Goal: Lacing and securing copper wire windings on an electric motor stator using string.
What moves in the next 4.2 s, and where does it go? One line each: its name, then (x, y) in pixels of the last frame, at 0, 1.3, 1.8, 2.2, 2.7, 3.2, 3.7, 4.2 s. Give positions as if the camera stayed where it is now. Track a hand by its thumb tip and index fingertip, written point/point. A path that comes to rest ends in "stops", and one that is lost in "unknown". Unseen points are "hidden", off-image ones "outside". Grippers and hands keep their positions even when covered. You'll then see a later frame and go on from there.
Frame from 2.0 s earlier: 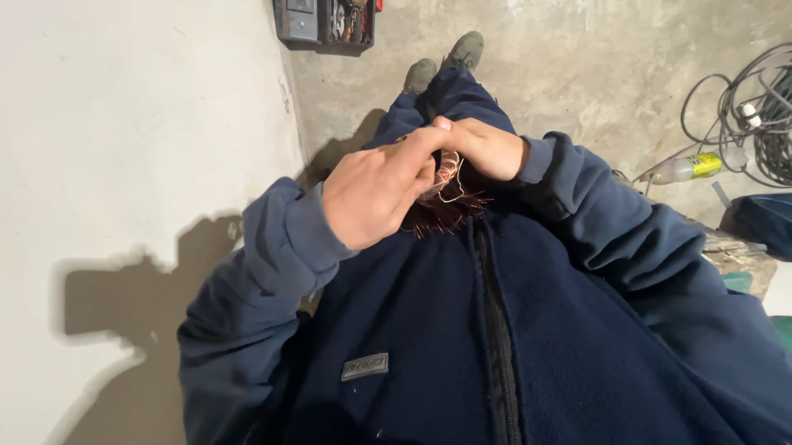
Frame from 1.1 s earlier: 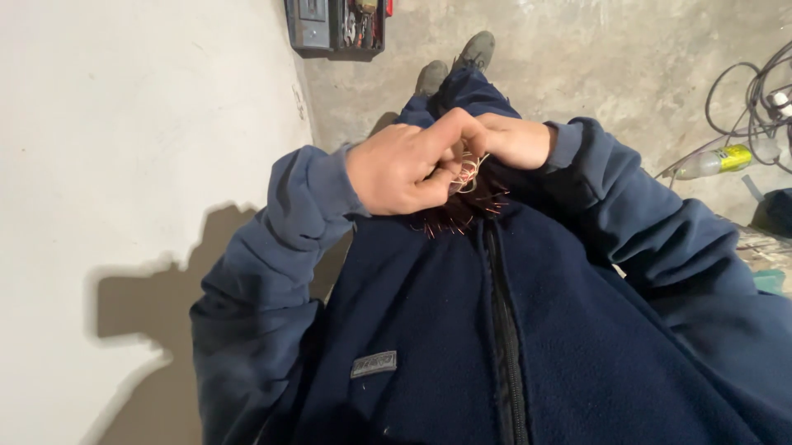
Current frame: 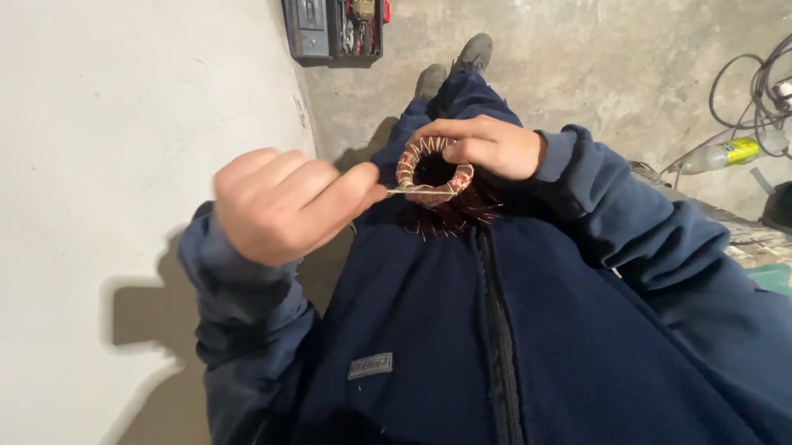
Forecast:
copper wire winding bundle: (441, 185) (438, 186) (451, 196) (443, 190) (445, 174) (449, 229) (432, 197) (431, 189)
white lacing string: (408, 192) (377, 150) hidden hidden hidden hidden (410, 149) (391, 155)
left hand: (381, 194)/(364, 174) outside/(209, 411) (432, 248)/(442, 196) (423, 207)/(424, 194) (425, 194)/(434, 198) (500, 191)/(539, 193) (402, 57)/(423, 54) (342, 79)/(342, 55)
right hand: (450, 155)/(411, 146) (446, 150)/(411, 140) (443, 152)/(411, 140) (478, 197)/(410, 126) (433, 221)/(411, 144) (421, 205)/(406, 181) (433, 225)/(408, 156) (432, 217)/(413, 146)

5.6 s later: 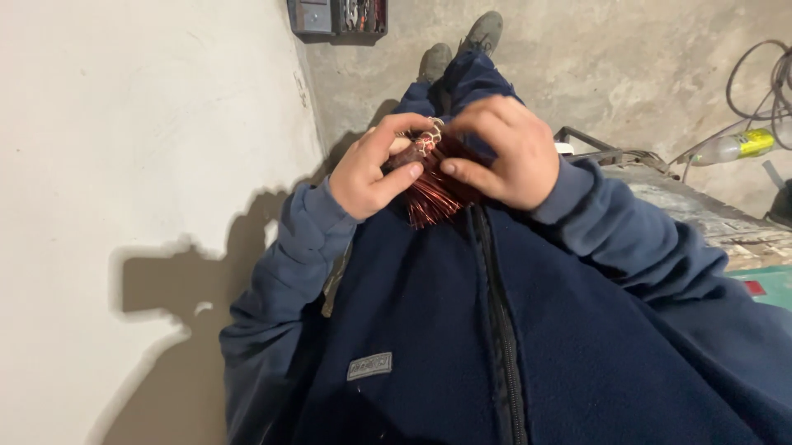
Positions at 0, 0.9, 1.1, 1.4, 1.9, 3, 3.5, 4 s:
white lacing string: hidden hidden (386, 128) (436, 175) (449, 179) (477, 188) (527, 181) (521, 171)
left hand: (417, 166)/(428, 121) (423, 184)/(444, 122) (425, 180)/(439, 109) (418, 200)/(441, 98) (427, 212)/(449, 109) (446, 193)/(450, 130) (440, 185)/(434, 114) (434, 181)/(420, 115)
right hand: (448, 172)/(453, 130) (439, 177)/(421, 117) (449, 166)/(453, 128) (442, 188)/(447, 169) (460, 187)/(467, 181) (708, 227)/(636, 247) outside/(770, 235) (739, 294)/(750, 278)

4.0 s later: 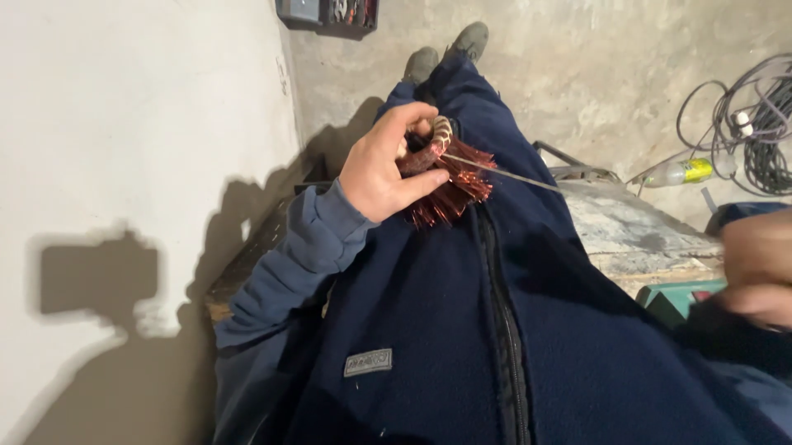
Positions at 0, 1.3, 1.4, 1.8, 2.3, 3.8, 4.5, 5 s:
copper wire winding bundle: (443, 169) (458, 168) (457, 166) (452, 164) (458, 169) (467, 167) (487, 151) (502, 77)
white lacing string: (514, 177) (498, 199) (497, 197) (491, 135) (497, 197) hidden hidden hidden
left hand: (440, 177)/(433, 109) (473, 216)/(467, 211) (472, 215)/(466, 209) (469, 222)/(460, 211) (466, 226)/(455, 210) (468, 223)/(487, 195) (519, 107)/(522, 110) (534, 28)/(535, 43)
right hand: (710, 301)/(717, 286) (496, 228)/(491, 188) (495, 232)/(489, 188) (512, 198)/(468, 174) (527, 203)/(532, 212) unknown

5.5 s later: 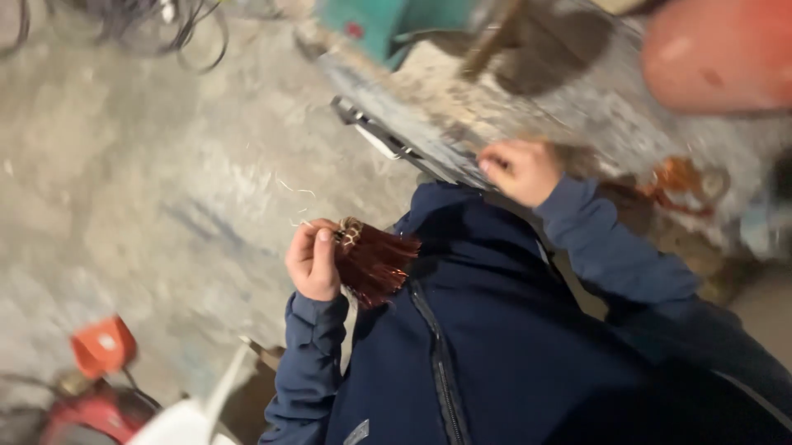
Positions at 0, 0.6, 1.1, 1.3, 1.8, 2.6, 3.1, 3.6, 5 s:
copper wire winding bundle: (371, 257) (451, 161) (503, 129) (510, 122) (525, 132) (531, 141) (528, 144) (532, 147) (533, 149)
white lacing string: (301, 204) (447, 140) (574, 84) (617, 66) (626, 61) (617, 55) (610, 71) (624, 75) (615, 72)
red and black pliers: hidden (574, 199) (565, 199) (629, 190) (568, 141) (595, 134) (583, 128) (601, 122) (603, 122)
left hand: (325, 230)/(334, 228) (512, 115)/(531, 108) (575, 117)/(587, 111) (587, 117)/(593, 110) (624, 94)/(617, 98) (631, 106)/(623, 106) (624, 114)/(620, 123) (634, 111)/(630, 125) (640, 109)/(633, 119)
right hand: (485, 165)/(483, 157) (570, 205)/(584, 187) (570, 217)/(579, 188) (644, 200)/(612, 185) (598, 166)/(610, 157) (602, 139)/(620, 111) (585, 135)/(594, 108) (601, 125)/(609, 94) (602, 134)/(621, 95)

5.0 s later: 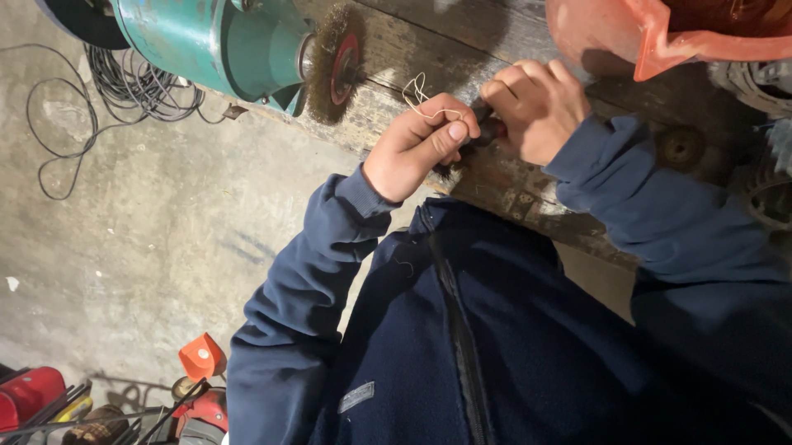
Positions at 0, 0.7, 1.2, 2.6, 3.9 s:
copper wire winding bundle: (455, 156) (420, 113) stops
white lacing string: (423, 101) (517, 166) (451, 161) (409, 129) (417, 149)
red and black pliers: (488, 121) (478, 146) (489, 147) (470, 199) (477, 215)
left hand: (464, 128)/(471, 134) (486, 184)/(500, 172) (477, 237)/(486, 228) (428, 196)/(424, 194) (447, 213)/(423, 221)
right hand: (499, 129)/(488, 92) (495, 120)/(503, 120) (500, 153)/(508, 121) (467, 198)/(451, 204) (463, 215)/(453, 215)

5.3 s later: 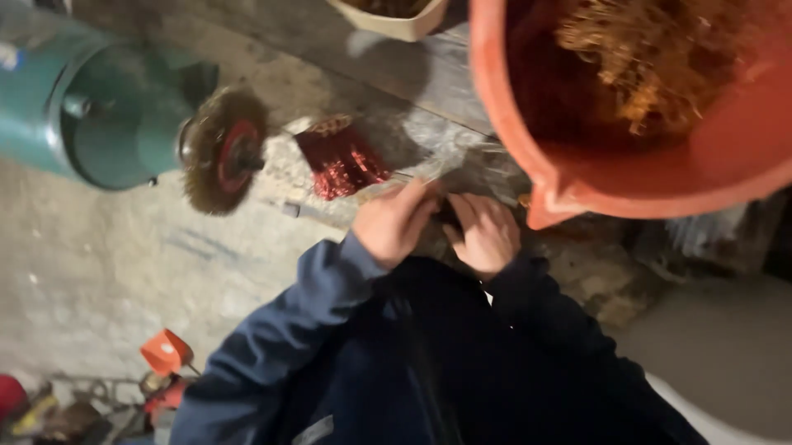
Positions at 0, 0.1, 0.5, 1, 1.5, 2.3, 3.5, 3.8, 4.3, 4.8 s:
copper wire winding bundle: (339, 157) (339, 157) (339, 157) (339, 154) (345, 164) (283, 376) (302, 414) (312, 392) (344, 393) (362, 409)
left hand: (431, 207)/(437, 190) (419, 223)/(427, 214) (405, 299)/(425, 296) (339, 183)/(298, 137) (348, 177)/(324, 163) (299, 401)/(271, 395) (293, 427)/(318, 394) (289, 411)/(316, 376) (323, 435)/(345, 388) outside/(346, 400)
right hand: (446, 225)/(452, 195) (445, 227)/(451, 203) (419, 296)/(412, 281) (453, 166)/(462, 120) (387, 226)/(384, 203) (252, 374)/(255, 364) outside (274, 426)/(281, 432) (315, 423)/(310, 429) (330, 437)/outside

